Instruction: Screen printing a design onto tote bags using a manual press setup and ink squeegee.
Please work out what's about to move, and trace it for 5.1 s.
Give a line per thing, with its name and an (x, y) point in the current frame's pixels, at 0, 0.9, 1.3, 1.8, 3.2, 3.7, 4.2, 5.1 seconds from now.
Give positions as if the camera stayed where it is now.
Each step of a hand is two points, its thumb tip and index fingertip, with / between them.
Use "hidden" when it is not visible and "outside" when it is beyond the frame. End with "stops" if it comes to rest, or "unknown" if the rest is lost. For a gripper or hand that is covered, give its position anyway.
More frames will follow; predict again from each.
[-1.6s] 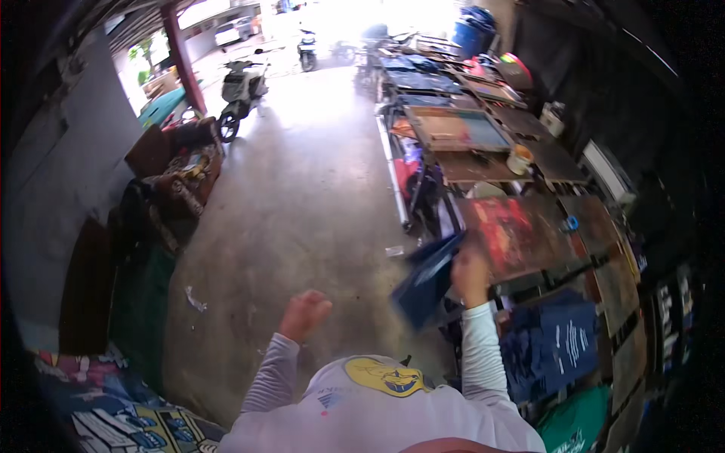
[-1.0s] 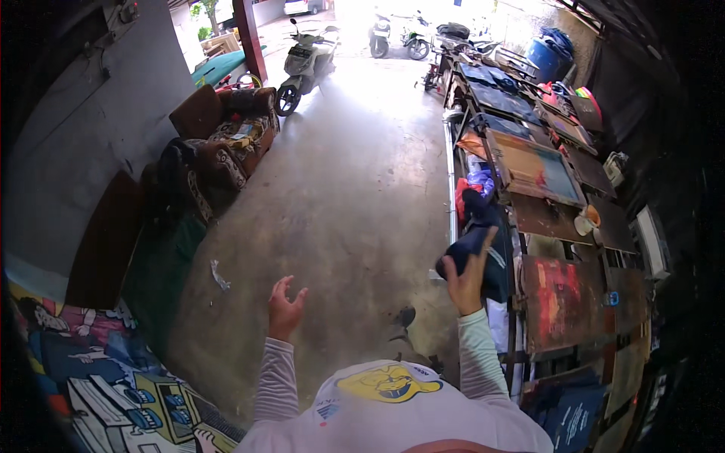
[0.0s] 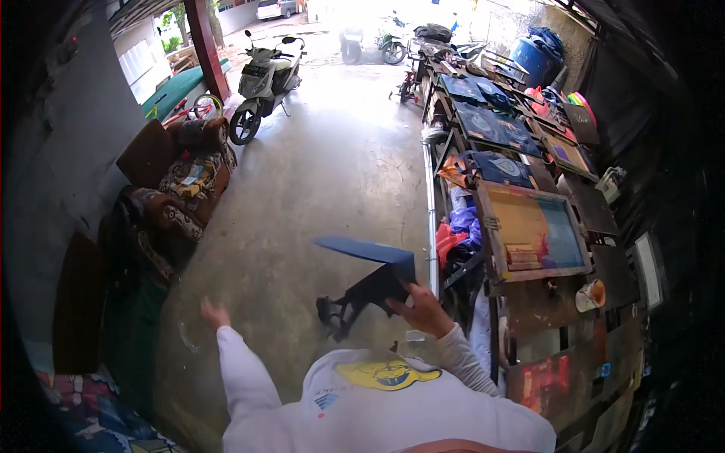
navy printed tote bag: (379, 275) (372, 155) (365, 117) (348, 86) (358, 94) (354, 108) (325, 105) (317, 144)
left hand: (224, 303)/(207, 294) (357, 162)/(359, 148) (367, 120)/(364, 113) (348, 92)/(348, 90) (357, 90)/(357, 92) (340, 104)/(342, 106) (310, 121)/(312, 123) (311, 131)/(311, 128)
right hand: (389, 301)/(396, 276) (384, 154)/(382, 159) (373, 111)/(370, 116) (352, 84)/(353, 86) (365, 88)/(366, 87) (359, 97)/(360, 84) (337, 117)/(334, 104) (324, 141)/(324, 129)

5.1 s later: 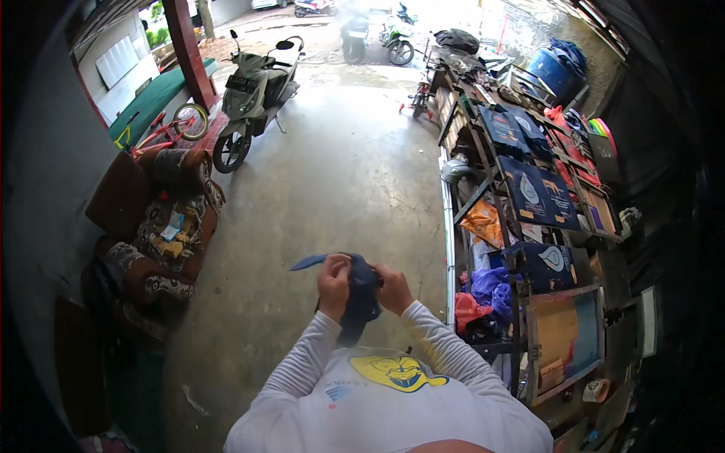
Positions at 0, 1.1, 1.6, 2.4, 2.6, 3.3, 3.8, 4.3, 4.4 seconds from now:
navy printed tote bag: (359, 289) (455, 330) (417, 320) (406, 332) (449, 354) (499, 434) outside outside outside
left hand: (347, 263)/(348, 258) (439, 313)/(439, 305) (400, 307)/(400, 297) (383, 301)/(387, 275) (428, 324)/(435, 319) (507, 441)/(507, 433) (531, 452)/(528, 445) outside/(540, 447) outside/(536, 445)
right hand: (369, 282)/(367, 258) (473, 342)/(474, 324) (452, 325)/(456, 300) (434, 328)/(427, 319) (476, 361)/(475, 348) (505, 442)/(514, 440) outside outside outside

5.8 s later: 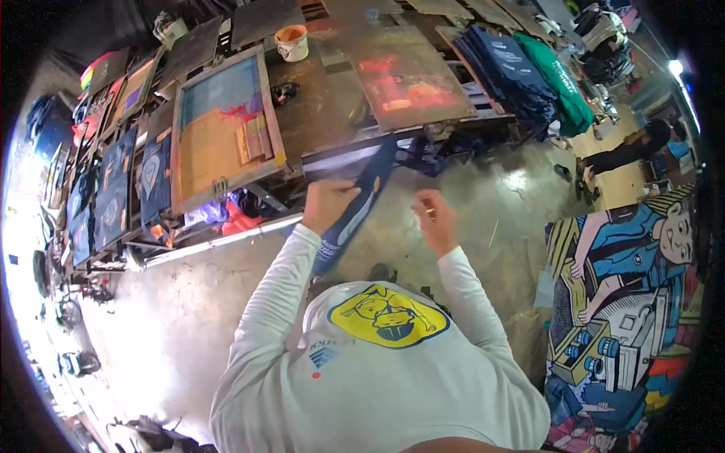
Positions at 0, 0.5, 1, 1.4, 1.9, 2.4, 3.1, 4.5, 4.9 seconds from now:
navy printed tote bag: (362, 202) (365, 230) (344, 281) (300, 330) (302, 362) (312, 347) (293, 268) (137, 253) (135, 227)
left hand: (356, 192)/(348, 187) (372, 228)/(363, 218) (318, 264)/(315, 261) (295, 327)/(292, 322) (286, 343)/(284, 336) (292, 317)/(288, 312) (286, 272)/(282, 263) (139, 248)/(134, 250) (139, 233)/(138, 235)
right hand: (414, 205)/(420, 192) (374, 211)/(382, 215) (323, 268)/(329, 266) (294, 319)/(298, 310) (297, 337)/(300, 333) (303, 317)/(307, 312) (283, 248)/(287, 241) (133, 231)/(133, 228) (141, 224)/(143, 220)

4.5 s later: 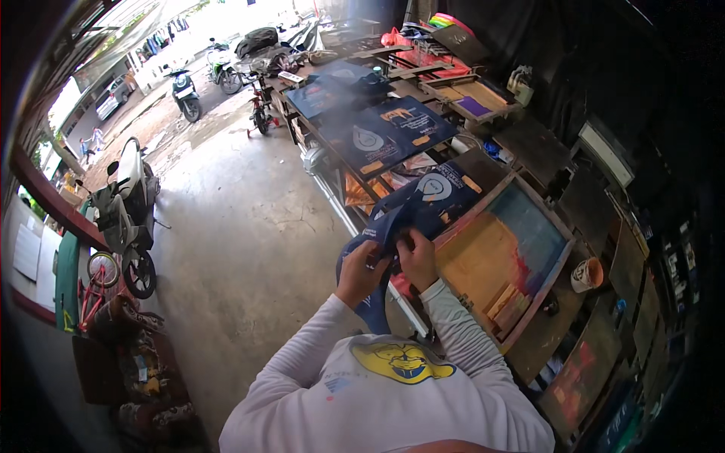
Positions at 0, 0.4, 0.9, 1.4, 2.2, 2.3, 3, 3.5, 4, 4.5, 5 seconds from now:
navy printed tote bag: (377, 251) (406, 240) (476, 223) (509, 257) (526, 273) (531, 274) (539, 282) (556, 294) (567, 306) (574, 365) outside
left hand: (387, 257)/(380, 248) (405, 254)/(400, 249) (466, 251)/(462, 245) (506, 260)/(502, 249) (523, 282)/(515, 277) (523, 283)/(516, 279) (531, 313)/(531, 292) (537, 309)/(546, 291) (542, 317)/(555, 309) (547, 354)/(561, 351) (507, 451)/outside
right hand: (400, 239)/(401, 233) (414, 251)/(415, 244) (487, 235)/(485, 231) (510, 263)/(510, 252) (524, 289)/(538, 269) (520, 296)/(541, 270) (536, 300)/(546, 293) (557, 302)/(567, 304) (569, 316)/(581, 310) (561, 395)/(576, 388) outside

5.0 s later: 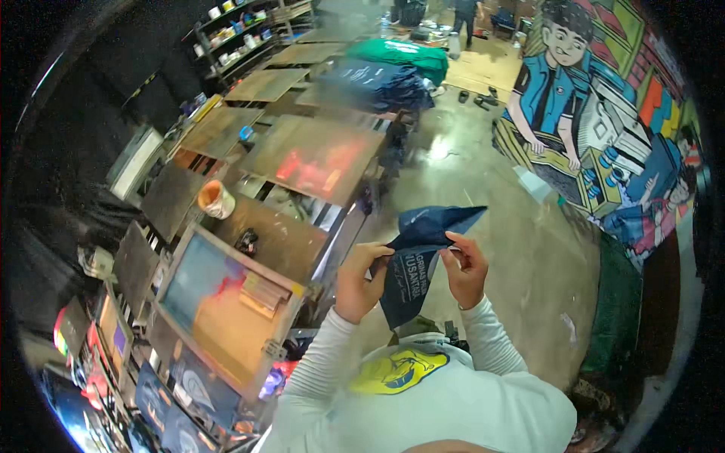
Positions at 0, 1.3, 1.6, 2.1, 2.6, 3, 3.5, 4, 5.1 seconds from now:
navy printed tote bag: (417, 249) (512, 194) (501, 161) (458, 130) (451, 109) (453, 92) (456, 94) (459, 104) (433, 137)
left hand: (382, 264)/(387, 251) (488, 177)/(492, 167) (465, 152)/(465, 148) (436, 122)/(437, 118) (434, 105)/(429, 106) (440, 85)/(438, 86) (452, 81)/(447, 80) (444, 88)/(442, 88) (414, 111)/(412, 107)
right hand: (443, 253)/(447, 235) (528, 193)/(528, 188) (518, 150)/(525, 136) (482, 126)/(475, 120) (466, 95)/(463, 93) (459, 76)/(460, 77) (449, 79)/(454, 84) (451, 86)/(455, 89) (420, 109)/(422, 114)

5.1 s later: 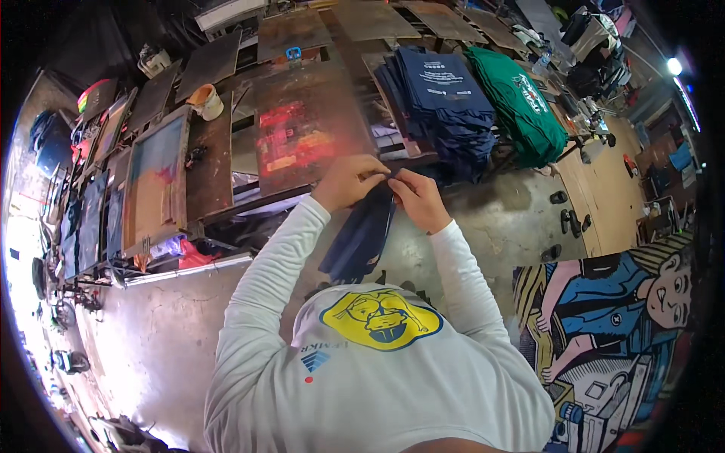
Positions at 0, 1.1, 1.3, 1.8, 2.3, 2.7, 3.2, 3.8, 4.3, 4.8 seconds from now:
navy printed tote bag: (365, 229) (330, 191) (311, 201) (311, 168) (294, 100) (301, 89) (303, 121) (304, 131) (290, 151) (292, 142)
left hand: (380, 179)/(384, 171) (271, 207)/(272, 200) (251, 214)/(250, 208) (254, 196)/(251, 193) (238, 119)/(238, 120) (297, 60)/(282, 34) (289, 186)/(294, 203) (272, 177)/(276, 181) (263, 204)/(266, 208) (238, 164)/(246, 162)
right hand: (392, 182)/(393, 190) (396, 154)/(391, 163) (369, 163)/(364, 171) (354, 121)/(350, 114) (322, 39)/(319, 33) (355, 119)/(354, 124) (341, 147)/(340, 150) (353, 162)/(352, 165) (352, 175)/(353, 173) (376, 127)/(368, 127)

